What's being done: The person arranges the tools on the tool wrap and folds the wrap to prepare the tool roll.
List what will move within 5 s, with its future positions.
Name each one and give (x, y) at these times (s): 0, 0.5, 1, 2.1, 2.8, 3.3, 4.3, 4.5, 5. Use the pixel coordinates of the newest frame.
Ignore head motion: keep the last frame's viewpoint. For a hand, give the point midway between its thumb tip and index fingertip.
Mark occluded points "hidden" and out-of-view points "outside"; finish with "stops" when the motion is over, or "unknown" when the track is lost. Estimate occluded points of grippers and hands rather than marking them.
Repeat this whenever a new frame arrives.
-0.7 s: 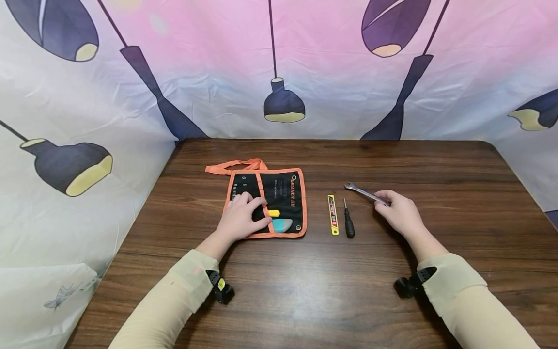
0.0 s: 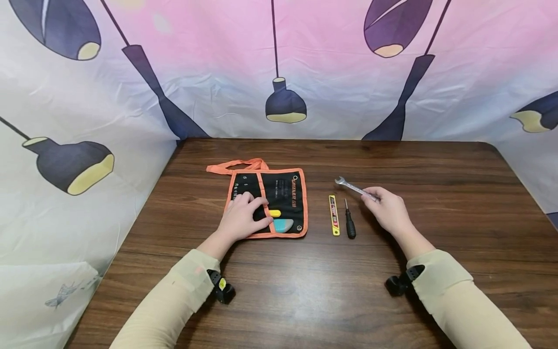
silver wrench: (358, 191) (340, 195) (323, 197) (298, 203) (292, 204) (286, 202) stops
right hand: (358, 194) (339, 198) (322, 201) (296, 206) (289, 206) (282, 203) (282, 203) (289, 203) (299, 206)

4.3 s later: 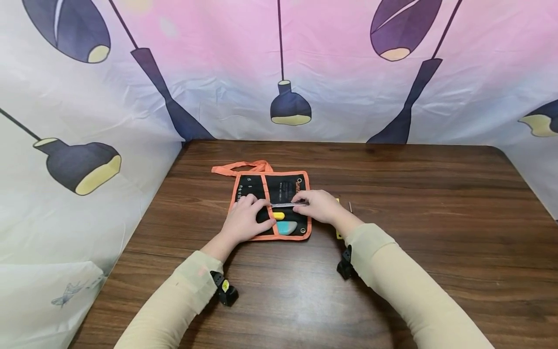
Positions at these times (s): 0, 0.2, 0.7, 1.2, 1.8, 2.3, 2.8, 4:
silver wrench: (289, 205) (290, 205) (291, 206) (291, 207) (288, 206) (281, 206) stops
right hand: (286, 205) (293, 205) (303, 208) (308, 209) (301, 208) (290, 208) (282, 209) (279, 209)

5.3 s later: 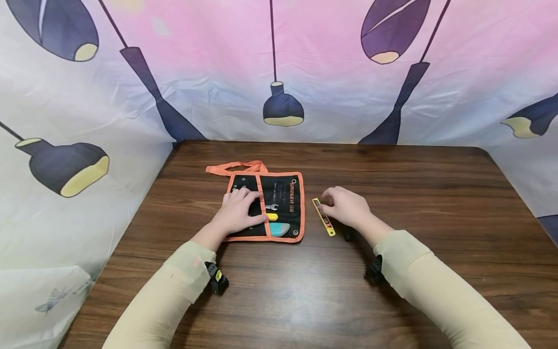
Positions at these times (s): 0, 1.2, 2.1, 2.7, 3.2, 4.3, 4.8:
yellow blade case: (323, 217) (324, 218) (321, 213) (317, 207) (313, 202) (280, 197) (276, 198)
right hand: (314, 204) (325, 224) (323, 223) (321, 216) (315, 211) (283, 201) (277, 201)

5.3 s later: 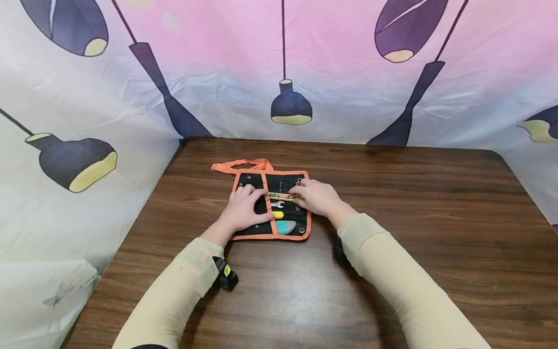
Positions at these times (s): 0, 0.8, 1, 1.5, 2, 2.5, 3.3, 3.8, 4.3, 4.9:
right hand: (285, 198) (287, 196) (282, 197) (292, 200) (293, 202) (285, 199) (268, 199) (268, 199) (292, 191) (314, 198)

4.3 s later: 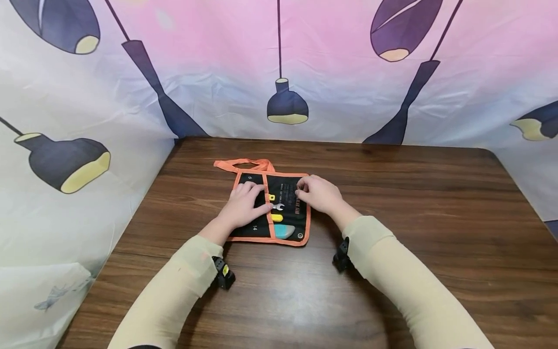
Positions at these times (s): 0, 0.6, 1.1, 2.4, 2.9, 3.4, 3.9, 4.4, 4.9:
black-handled screwdriver: (349, 220) (349, 220) (349, 220) (358, 220) (358, 215) (339, 199) (322, 189) (303, 187) (293, 187)
right hand: (289, 190) (311, 197) (330, 210) (353, 225) (359, 222) (341, 205) (321, 192) (302, 189) (293, 189)

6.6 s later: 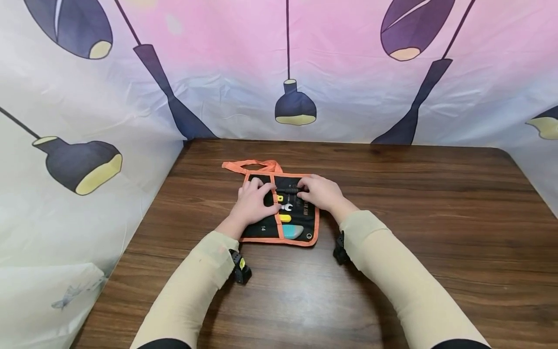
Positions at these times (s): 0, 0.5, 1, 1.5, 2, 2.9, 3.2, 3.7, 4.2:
black-handled screwdriver: (290, 189) (288, 188) (285, 188) (282, 188) (279, 187) (279, 187) (283, 190) stops
left hand: (272, 197) (271, 196) (270, 195) (271, 196) (271, 196) (271, 196) (274, 198) (277, 199) (269, 214)
right hand: (290, 192) (284, 191) (279, 191) (275, 189) (268, 188) (272, 189) (277, 189) (297, 204) (301, 222)

